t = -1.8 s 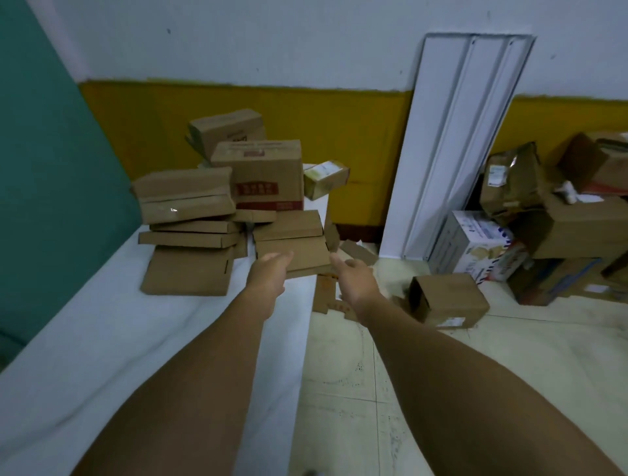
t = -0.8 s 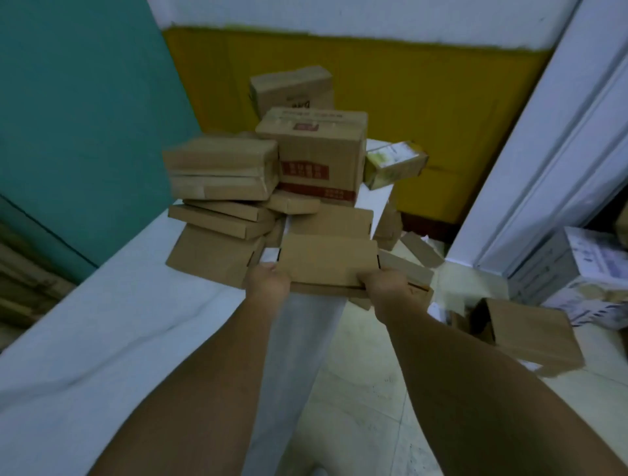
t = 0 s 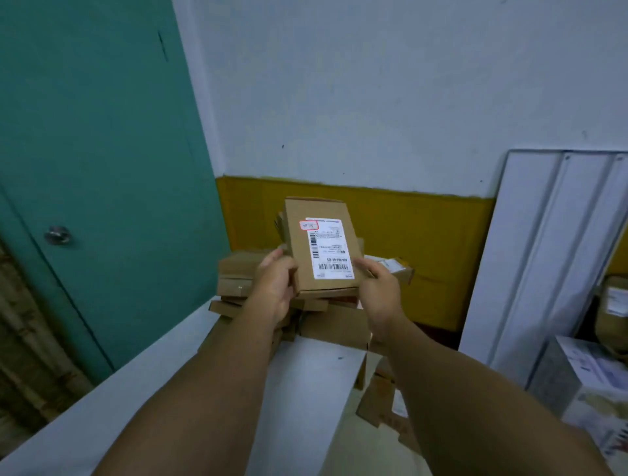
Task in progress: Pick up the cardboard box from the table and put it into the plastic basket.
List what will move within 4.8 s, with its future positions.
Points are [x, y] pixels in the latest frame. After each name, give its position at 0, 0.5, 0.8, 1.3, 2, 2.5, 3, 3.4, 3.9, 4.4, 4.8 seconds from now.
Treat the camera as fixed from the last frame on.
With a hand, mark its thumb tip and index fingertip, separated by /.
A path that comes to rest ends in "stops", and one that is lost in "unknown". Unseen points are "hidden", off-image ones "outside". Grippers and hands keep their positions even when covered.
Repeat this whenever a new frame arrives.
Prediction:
flat cardboard box with white label and red-edged sticker: [322, 245] [309, 242] [297, 246] [321, 248] [299, 272] [289, 255] [161, 268] outside hidden hidden hidden
left hand: [298, 266]/[295, 248] [288, 250]/[281, 236] [273, 239]/[233, 227] [287, 274]/[275, 247] [262, 253]/[260, 244] [250, 250]/[245, 236] [111, 278]/[100, 270] outside unknown
right hand: [358, 284]/[350, 258] [336, 255]/[340, 243] [328, 258]/[333, 241] [342, 244]/[350, 237] [324, 250]/[344, 233] [326, 240]/[327, 233] [207, 253]/[203, 245] outside unknown

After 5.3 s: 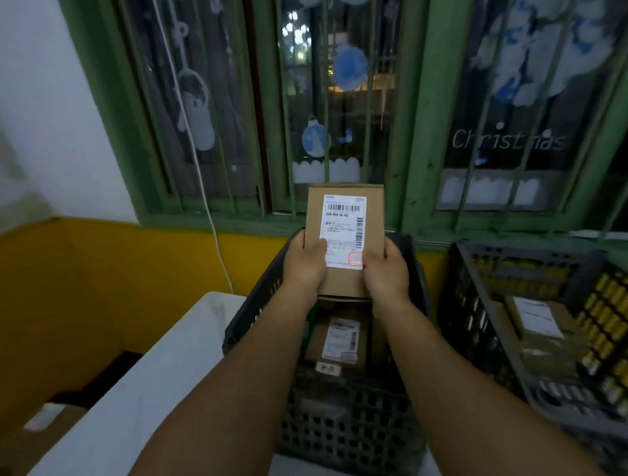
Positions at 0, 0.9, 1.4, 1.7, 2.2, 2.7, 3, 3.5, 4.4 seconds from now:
flat cardboard box with white label and red-edged sticker: [344, 240] [327, 330] [333, 343] [339, 349] [337, 331] [328, 320] [328, 320] hidden hidden
left hand: [320, 239]/[323, 230] [316, 336]/[313, 341] [319, 344]/[320, 352] [317, 345]/[324, 352] [324, 323]/[324, 322] [331, 268]/[335, 276] [427, 260]/[433, 265] unknown
right hand: [365, 251]/[362, 238] [335, 334]/[341, 333] [349, 345]/[353, 345] [354, 343]/[358, 342] [356, 326]/[354, 331] [357, 273]/[352, 283] [450, 256]/[462, 264] unknown

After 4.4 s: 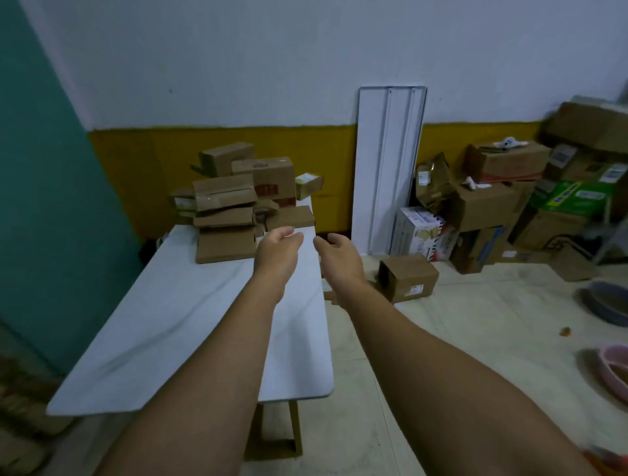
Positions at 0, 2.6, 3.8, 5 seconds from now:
flat cardboard box with white label: [290, 217] [310, 189] [287, 173] [282, 170]
left hand: [296, 231]/[292, 226] [310, 192]/[312, 196] [295, 188]/[285, 195] [280, 162]/[265, 161]
right hand: [317, 235]/[326, 232] [311, 194]/[313, 195] [298, 174]/[293, 179] [285, 160]/[282, 168]

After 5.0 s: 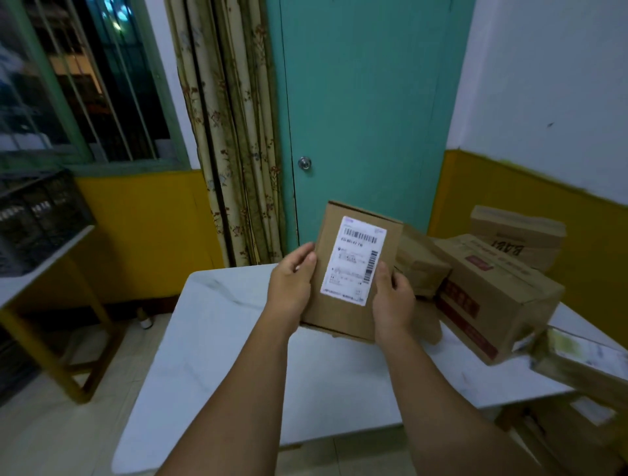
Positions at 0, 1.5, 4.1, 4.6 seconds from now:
flat cardboard box with white label: [351, 270] outside hidden outside
left hand: [311, 251]/[308, 236] outside unknown
right hand: [381, 264]/[372, 270] outside unknown

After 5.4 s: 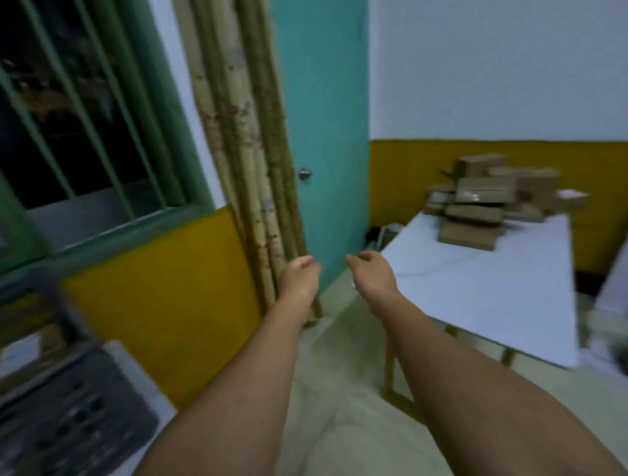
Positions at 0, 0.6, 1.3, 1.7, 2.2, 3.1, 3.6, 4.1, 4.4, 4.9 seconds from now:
taped cardboard box with blue and white label: [486, 189] [486, 189] [486, 189] [486, 189] [490, 193] [508, 171] [524, 188] [537, 197] [529, 201] [525, 193]
left hand: [320, 265]/[316, 258] [595, 252]/[581, 246] [560, 190]/[547, 187] [550, 181]/[536, 182] [518, 175]/[493, 183] [556, 163]/[532, 172] [579, 178]/[567, 176] [604, 172]/[579, 184] [585, 191]/[568, 192] [578, 178]/[573, 176]
right hand: [345, 255]/[356, 254] outside [582, 187]/[579, 189] [561, 176]/[555, 179] [526, 171]/[521, 182] [555, 154]/[540, 157] [566, 167]/[561, 174] [574, 175]/[572, 174] [583, 176]/[550, 169] [561, 168]/[550, 169]

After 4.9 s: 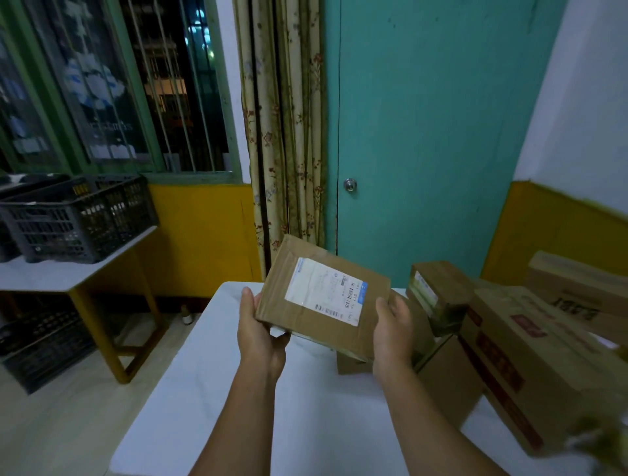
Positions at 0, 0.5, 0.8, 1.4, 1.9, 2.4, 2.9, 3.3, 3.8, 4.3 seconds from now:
taped cardboard box with blue and white label: [324, 297] [335, 290] [348, 282] [320, 279] [309, 271] [304, 275] [155, 321] outside outside outside
left hand: [252, 289]/[270, 288] [269, 286]/[281, 285] [307, 297]/[290, 283] [281, 282]/[286, 277] [286, 269]/[282, 257] [280, 271]/[280, 255] [108, 324]/[110, 306] outside outside outside
right hand: [380, 298]/[377, 290] [393, 288]/[393, 278] [398, 281]/[411, 272] [336, 279]/[348, 255] [342, 247]/[336, 241] [333, 253]/[326, 249] [164, 299]/[165, 285] outside outside outside

